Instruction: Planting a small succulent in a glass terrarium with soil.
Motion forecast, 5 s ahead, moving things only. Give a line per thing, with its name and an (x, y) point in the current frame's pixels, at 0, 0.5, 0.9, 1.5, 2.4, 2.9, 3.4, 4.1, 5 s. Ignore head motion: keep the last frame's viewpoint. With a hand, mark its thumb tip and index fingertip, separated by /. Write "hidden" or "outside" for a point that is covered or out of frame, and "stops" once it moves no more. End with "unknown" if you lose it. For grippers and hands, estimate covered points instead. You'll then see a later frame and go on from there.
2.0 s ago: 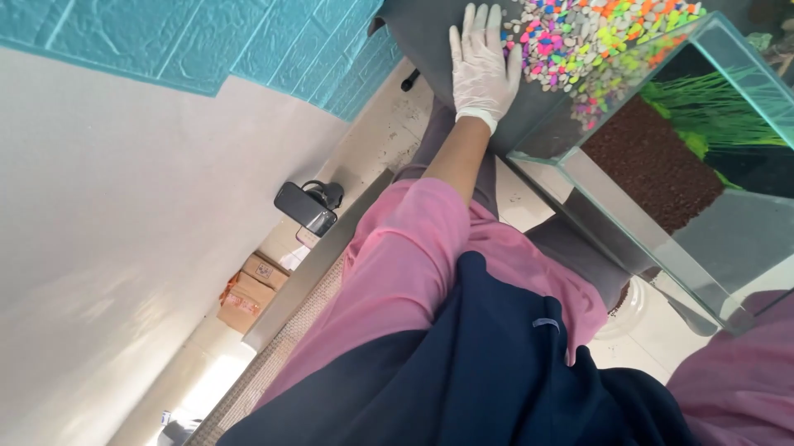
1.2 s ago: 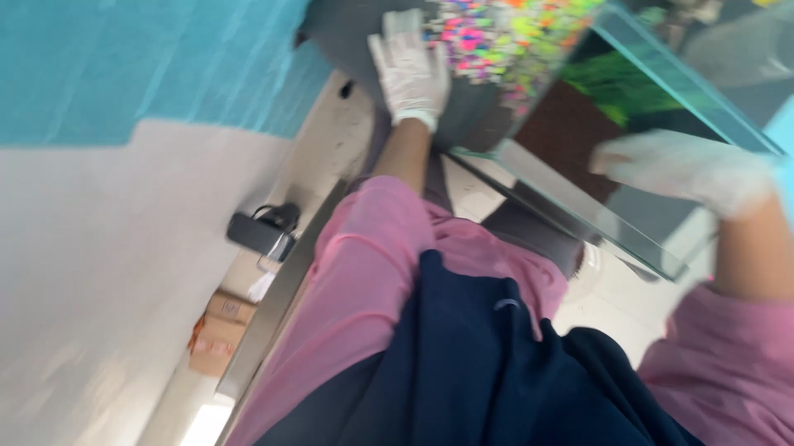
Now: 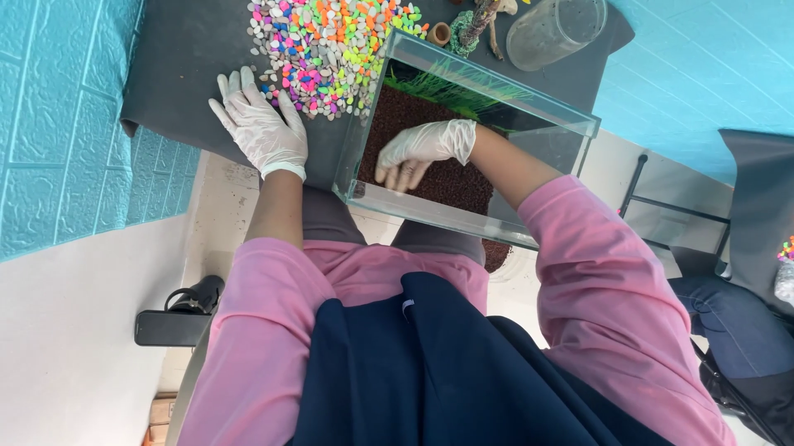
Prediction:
right hand: (379, 159)/(374, 174) (380, 119)/(373, 127) (388, 109)/(364, 93) (481, 164)/(475, 143) (482, 149)/(466, 142) (489, 172)/(480, 170) (456, 187)/(460, 199) (420, 183)/(416, 198) (445, 191)/(449, 191)

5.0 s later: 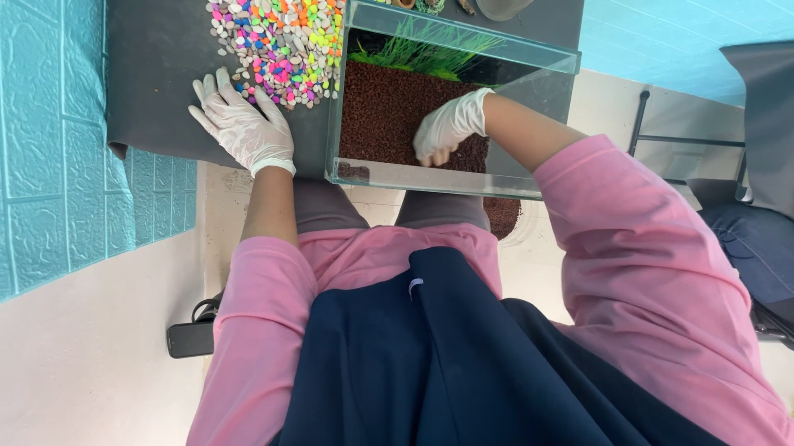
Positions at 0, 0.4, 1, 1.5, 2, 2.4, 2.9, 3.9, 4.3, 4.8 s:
left hand: (253, 90)/(219, 71) (253, 88)/(219, 69) (256, 89)/(221, 70) (252, 90)/(219, 70) (257, 90)/(219, 72) (259, 92)/(218, 71) (253, 89)/(211, 69) (345, 88)/(324, 52) (342, 75)/(310, 37) (344, 75)/(315, 35)
right hand: (433, 163)/(436, 163) (377, 113)/(376, 125) (386, 109)/(391, 125) (464, 116)/(472, 123) (402, 120)/(408, 134) (385, 121)/(391, 122) (488, 104)/(480, 100) (471, 147)/(473, 140) (472, 151)/(475, 145) (471, 152)/(474, 152)

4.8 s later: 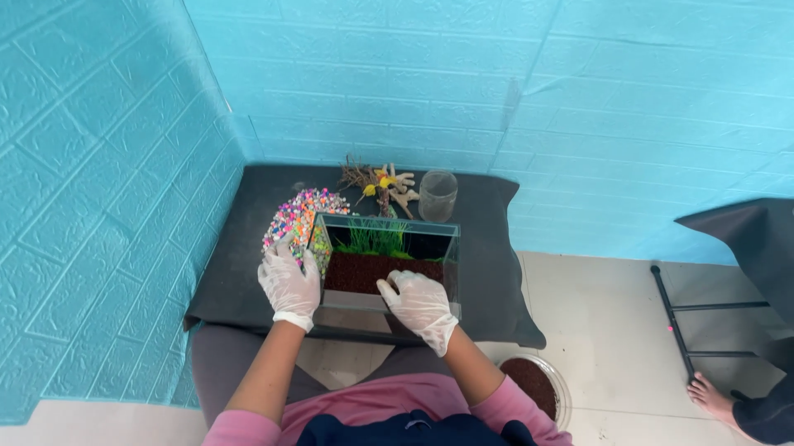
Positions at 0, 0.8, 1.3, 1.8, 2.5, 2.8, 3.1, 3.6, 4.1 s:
glass terrarium tank with soil: (386, 264) (386, 264) (386, 264) (377, 264) (369, 260) stops
left hand: (310, 255)/(293, 237) (275, 255)/(282, 246) (289, 261)/(297, 247) (309, 283)/(303, 258) (267, 246)/(282, 236) (233, 254)/(254, 245) stops
right hand: (377, 286)/(391, 291) (377, 283)/(388, 289) (414, 258)/(409, 260) (439, 256)/(430, 270) (375, 282)/(376, 282) (359, 296)/(337, 271) (333, 273)/(332, 261) (333, 279)/(336, 272) (332, 271)/(327, 266)

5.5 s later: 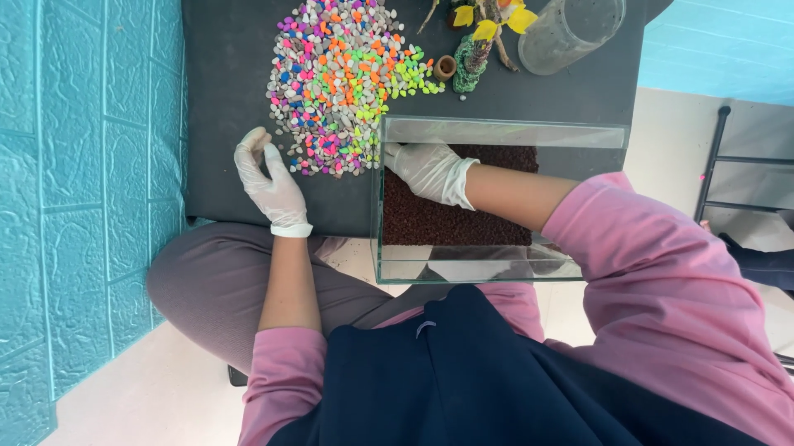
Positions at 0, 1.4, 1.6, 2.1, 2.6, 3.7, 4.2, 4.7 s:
left hand: (263, 147)/(262, 129) (278, 149)/(237, 134) (279, 149)/(239, 133) (279, 147)/(241, 133) (277, 148)/(240, 133) (271, 153)/(238, 139) stops
right hand: (394, 168)/(382, 162) (409, 174)/(402, 179) (410, 192)/(399, 200) (414, 155)/(404, 163) (435, 189)/(435, 192) (439, 37)/(434, 37) (460, 28)/(464, 27) (456, 46)/(452, 40)

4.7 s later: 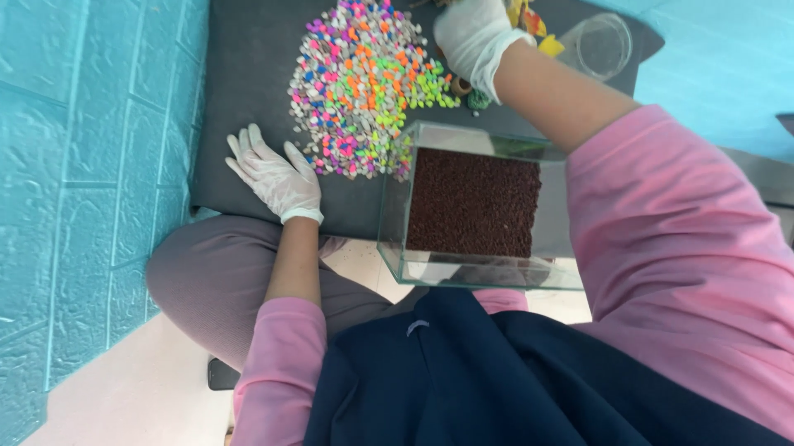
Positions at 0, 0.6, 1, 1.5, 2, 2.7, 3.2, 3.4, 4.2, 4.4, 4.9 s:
small green succulent in a brown pot: hidden (482, 223) (454, 170) (447, 178) stops
right hand: (473, 58)/(468, 52) (482, 230)/(473, 199) (450, 186)/(450, 178) (504, 215)/(503, 208) (475, 215)/(468, 212) (471, 218)/(459, 211) (468, 215)/(467, 213) (466, 214)/(465, 212) (470, 215)/(466, 214) (472, 213)/(470, 214) (468, 212)/(461, 209)

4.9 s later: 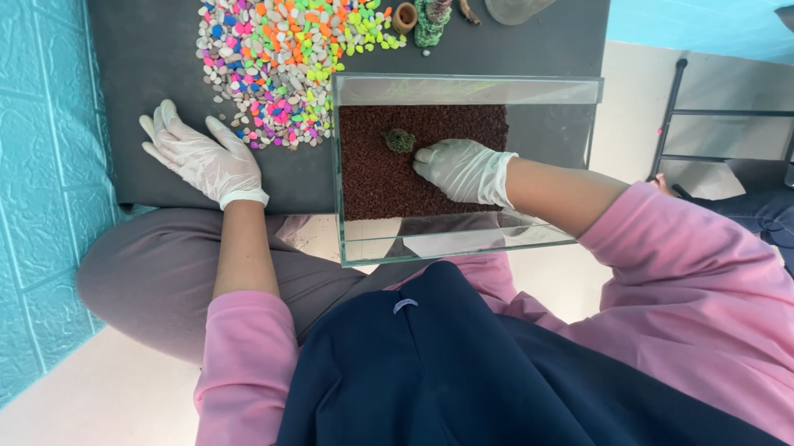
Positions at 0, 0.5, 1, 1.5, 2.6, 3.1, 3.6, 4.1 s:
small green succulent in a brown pot: (398, 141) (398, 141) (400, 141) (431, 159) stops
right hand: (431, 175)/(424, 172) (430, 162)/(436, 163) (417, 152)/(386, 131) (438, 168)/(424, 152) (446, 182)/(425, 149) (437, 173)/(419, 150) (456, 170)/(449, 134) (431, 135)/(406, 137)

